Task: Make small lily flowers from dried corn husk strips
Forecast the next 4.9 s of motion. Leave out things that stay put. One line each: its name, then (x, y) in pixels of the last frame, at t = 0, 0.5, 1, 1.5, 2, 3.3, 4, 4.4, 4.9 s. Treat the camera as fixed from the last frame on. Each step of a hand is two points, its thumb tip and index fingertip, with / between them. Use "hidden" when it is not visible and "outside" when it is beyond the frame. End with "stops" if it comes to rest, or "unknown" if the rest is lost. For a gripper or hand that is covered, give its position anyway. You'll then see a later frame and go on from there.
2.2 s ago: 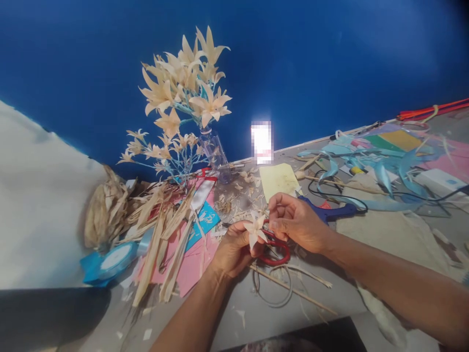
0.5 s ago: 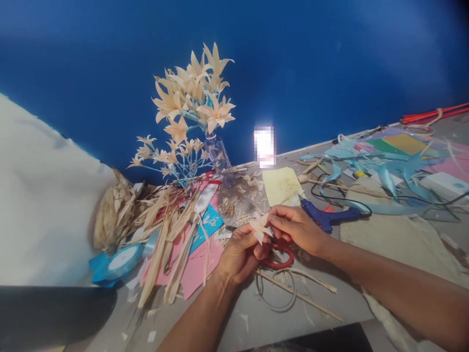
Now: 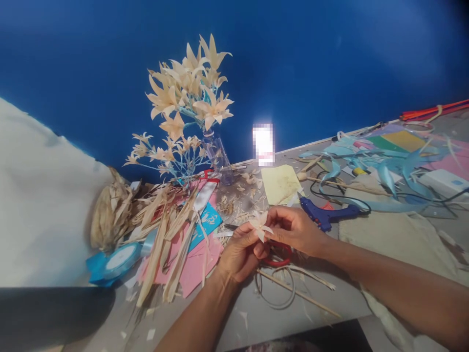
small corn husk lily flower: (260, 227) (265, 230) (266, 236) (268, 239) (247, 220) (244, 214) (251, 216) (249, 216) (256, 219)
left hand: (261, 232)/(262, 233) (264, 233)/(263, 235) (266, 240)/(265, 243) (267, 243)/(263, 245) (254, 230)/(251, 236) (250, 223)/(247, 232) (256, 223)/(254, 233) (255, 224)/(254, 229) (258, 224)/(257, 225)
right hand: (262, 236)/(266, 231) (262, 238)/(269, 232) (262, 242)/(271, 239) (263, 245)/(270, 240) (263, 228)/(268, 231) (267, 250)/(282, 268) (268, 241)/(288, 258) (263, 242)/(263, 250) (261, 232)/(264, 230)

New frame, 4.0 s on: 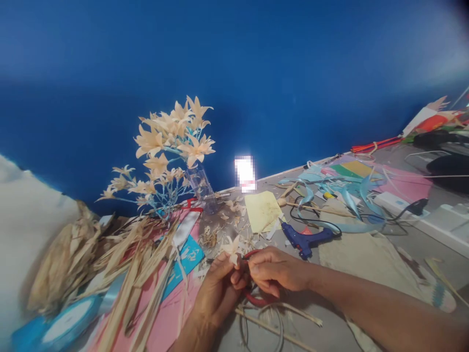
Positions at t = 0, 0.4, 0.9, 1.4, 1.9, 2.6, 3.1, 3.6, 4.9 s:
small corn husk lily flower: (234, 248) (234, 248) (241, 250) (248, 259) (257, 264) (232, 246) (238, 251) (242, 253) (255, 246)
left hand: (238, 255)/(238, 267) (238, 256)/(238, 262) (241, 256)/(241, 258) (246, 261)/(245, 265) (252, 265)/(251, 268) (234, 253)/(235, 262) (241, 259)/(241, 266) (243, 258)/(239, 265) (233, 249)/(233, 268)
right hand: (251, 275)/(273, 293) (247, 277)/(247, 286) (245, 265)/(248, 263) (249, 248)/(256, 260) (254, 238)/(267, 251) (249, 259)/(258, 275) (250, 264)/(251, 272) (250, 263)/(254, 274) (253, 246)/(259, 249)

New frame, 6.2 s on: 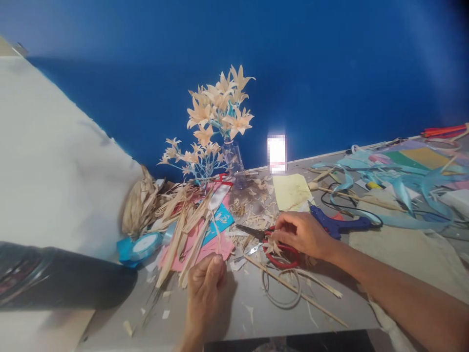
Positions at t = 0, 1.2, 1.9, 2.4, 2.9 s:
left hand: (218, 253)/(214, 282) (146, 255)/(152, 251) (159, 245)/(160, 245) unknown
right hand: (271, 235)/(280, 235) (280, 222)/(295, 236) (275, 227)/(292, 241) (275, 226)/(290, 238) (361, 187)/(368, 208)

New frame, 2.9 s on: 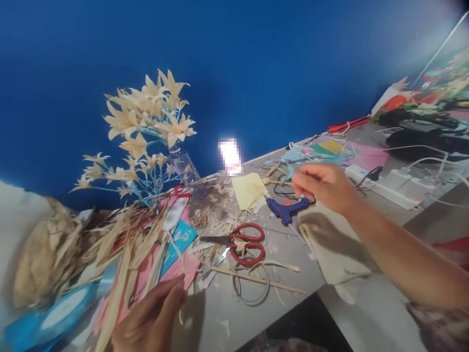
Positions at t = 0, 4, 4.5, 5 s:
bunch of dried corn husk strips: (132, 266) (132, 266) (127, 272) (131, 247)

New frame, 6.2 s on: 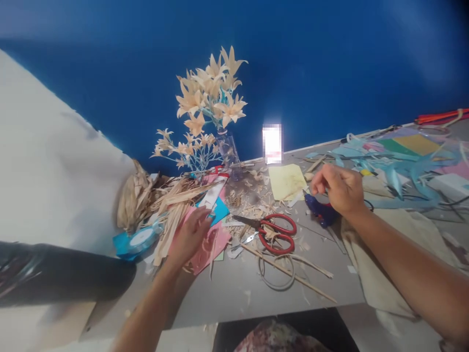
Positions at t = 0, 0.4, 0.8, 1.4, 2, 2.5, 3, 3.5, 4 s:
small corn husk lily flower: (270, 234) (270, 234) (270, 234) (269, 233) hidden hidden (281, 207) (279, 214) (327, 197)
left hand: (210, 218)/(212, 212) (215, 224)/(217, 214) (214, 216)/(219, 212) (240, 224)/(243, 238) (237, 225)/(244, 235) (251, 230)/(259, 235) (264, 232)/(265, 248) (271, 237)/(272, 252) (248, 236)/(247, 254)
right hand: (322, 165)/(317, 187) (282, 222)/(284, 228) (282, 225)/(283, 231) (279, 234)/(281, 234) (278, 212)/(282, 219) (280, 203)/(284, 209) (278, 211)/(281, 219) (275, 219)/(278, 229) (321, 204)/(322, 214)

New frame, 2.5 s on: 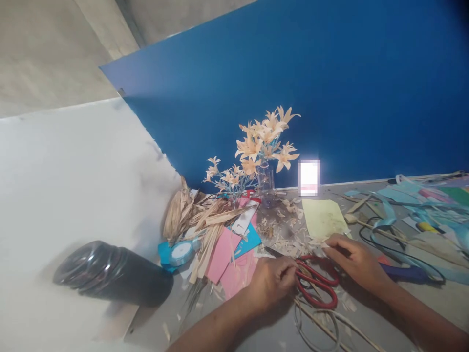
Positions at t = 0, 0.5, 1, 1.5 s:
small corn husk lily flower: hidden (328, 255) (325, 262) (386, 257)
left hand: (292, 271)/(300, 278) (311, 281)/(311, 299) (320, 290)/(318, 305) (291, 279)/(290, 300)
right hand: (324, 248)/(327, 255) (328, 261)/(329, 269) (324, 269)/(325, 280) (379, 265)/(380, 275)

